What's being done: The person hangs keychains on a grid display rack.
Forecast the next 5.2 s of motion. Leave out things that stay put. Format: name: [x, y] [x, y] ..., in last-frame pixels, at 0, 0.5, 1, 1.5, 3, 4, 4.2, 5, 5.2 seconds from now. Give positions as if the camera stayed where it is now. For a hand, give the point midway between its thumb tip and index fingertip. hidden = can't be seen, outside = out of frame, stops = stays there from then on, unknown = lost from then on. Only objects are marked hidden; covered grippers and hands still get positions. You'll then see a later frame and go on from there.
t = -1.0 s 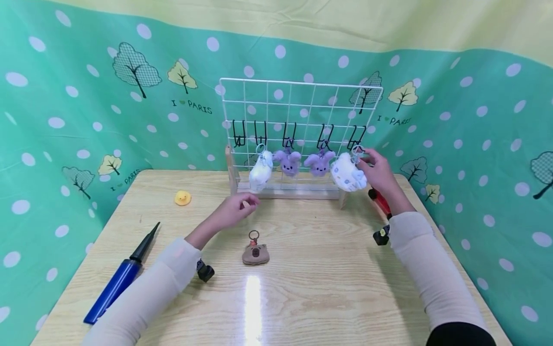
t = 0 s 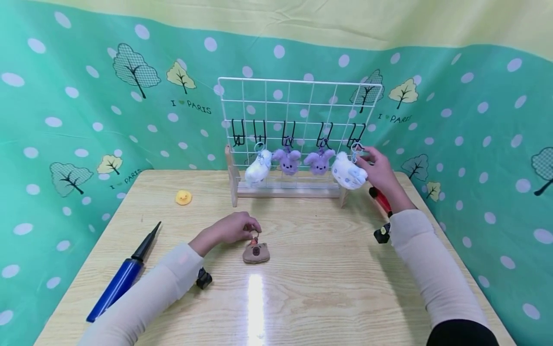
brown capybara plush keychain: [256, 253] [256, 252] [256, 252] [256, 252] [254, 244] [245, 229] [240, 220] [234, 202] [232, 193]
left hand: [252, 237] [251, 236] [250, 235] [250, 231] [248, 223] [236, 209] [236, 204] [230, 182] [230, 177]

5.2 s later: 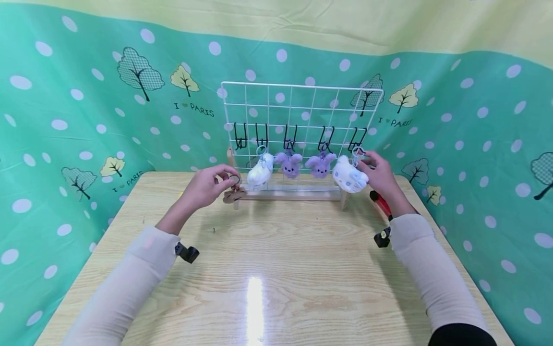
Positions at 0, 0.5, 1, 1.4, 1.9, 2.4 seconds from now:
brown capybara plush keychain: [234, 195] [235, 186] [232, 180] [233, 176] [235, 172] [242, 170]
left hand: [232, 179] [232, 169] [228, 158] [230, 152] stops

